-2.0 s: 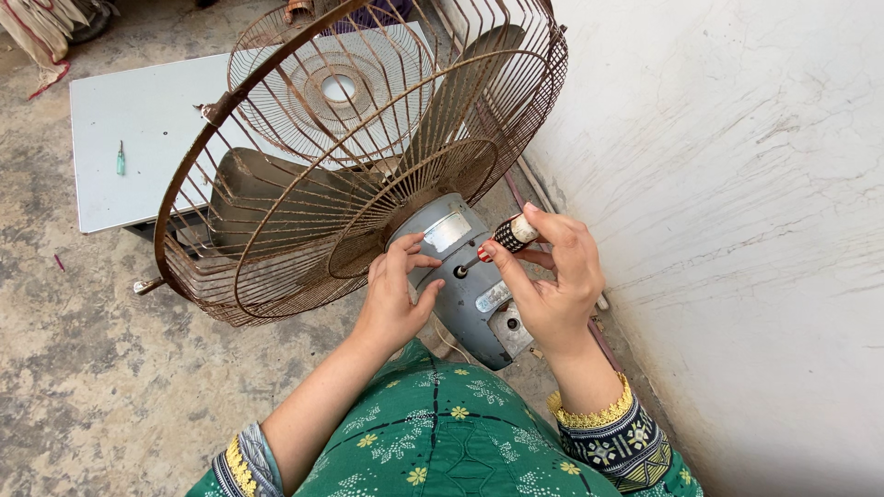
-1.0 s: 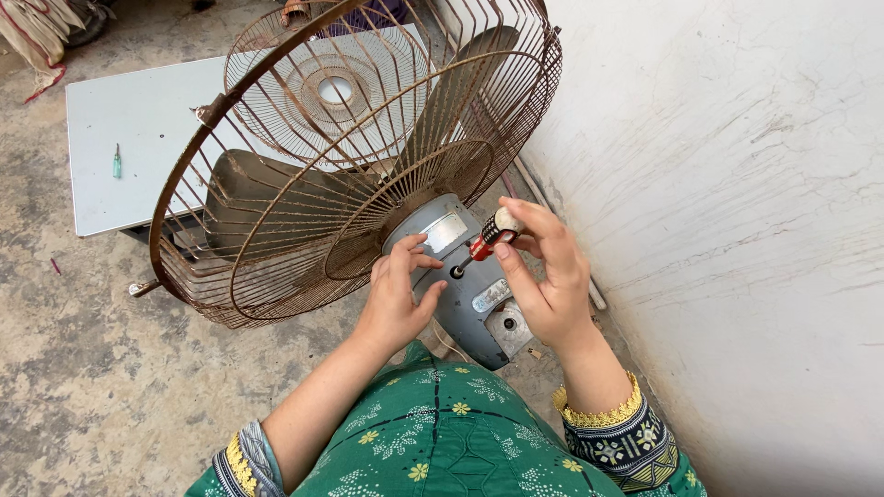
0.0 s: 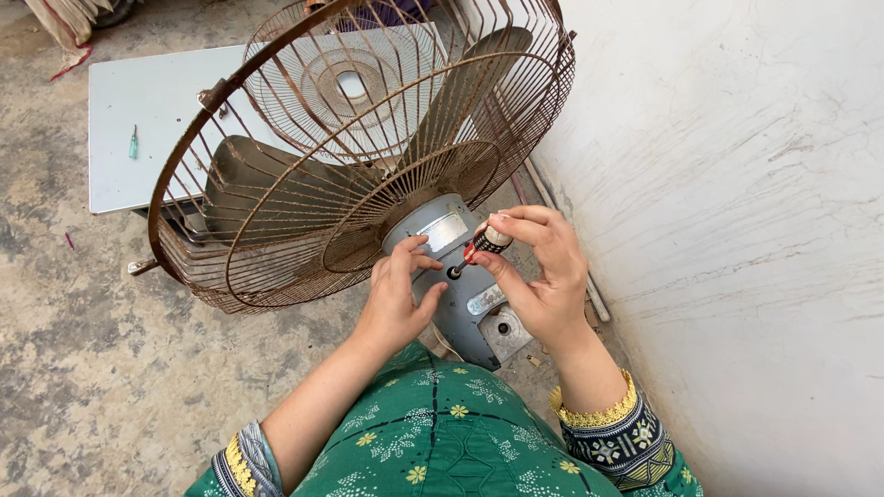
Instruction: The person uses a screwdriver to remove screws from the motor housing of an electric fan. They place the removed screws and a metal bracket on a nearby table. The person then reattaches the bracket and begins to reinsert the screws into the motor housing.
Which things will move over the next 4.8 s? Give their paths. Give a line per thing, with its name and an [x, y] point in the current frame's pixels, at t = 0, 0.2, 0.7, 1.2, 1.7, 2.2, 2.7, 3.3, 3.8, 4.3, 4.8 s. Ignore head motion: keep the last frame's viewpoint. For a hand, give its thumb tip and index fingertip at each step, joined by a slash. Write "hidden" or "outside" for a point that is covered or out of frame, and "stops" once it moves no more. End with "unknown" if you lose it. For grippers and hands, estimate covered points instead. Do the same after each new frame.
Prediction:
right hand: [481, 252]/[495, 218] [492, 248]/[498, 215] [489, 254]/[492, 225] [481, 261]/[495, 232] [493, 252]/[490, 214] [477, 260]/[488, 223] [470, 266]/[497, 227] [473, 259]/[494, 227] stops

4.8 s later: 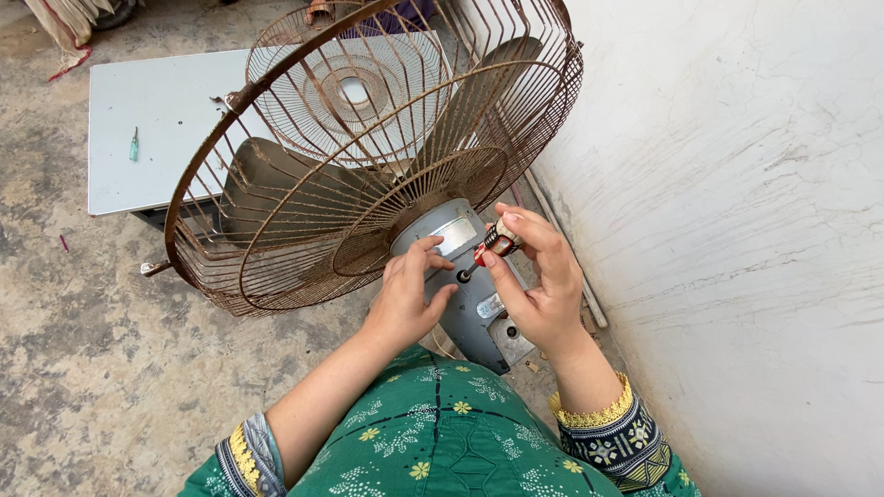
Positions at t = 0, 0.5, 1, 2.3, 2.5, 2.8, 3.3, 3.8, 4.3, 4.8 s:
screwdriver with red, black and white handle: [495, 244] [504, 246] [536, 247] [516, 243] [515, 243] [515, 244] [505, 245] [503, 245] [500, 244] [508, 241]
left hand: [451, 290]/[440, 240] [466, 282]/[461, 241] [462, 278]/[457, 239] [457, 279]/[451, 241] [458, 281]/[452, 242] [458, 282]/[454, 241] [457, 281]/[450, 241] [454, 283]/[447, 240] stops
right hand: [490, 255]/[508, 217] [504, 265]/[522, 224] [537, 265]/[570, 232] [511, 247]/[548, 213] [511, 246]/[548, 213] [509, 247]/[545, 215] [498, 249]/[526, 218] [500, 252]/[524, 219] [499, 257]/[512, 225] [504, 249]/[529, 219]

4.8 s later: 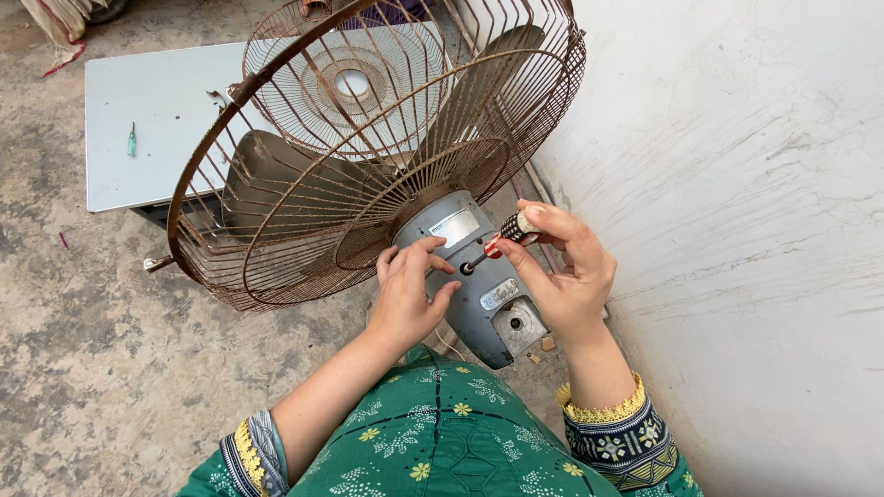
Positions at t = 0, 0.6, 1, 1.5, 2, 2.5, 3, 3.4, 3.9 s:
right hand: [502, 245]/[528, 213] [495, 257]/[517, 232] [504, 243]/[526, 222] [505, 250]/[532, 212] [497, 246]/[517, 207] [503, 247]/[515, 208] [493, 250]/[511, 211] stops

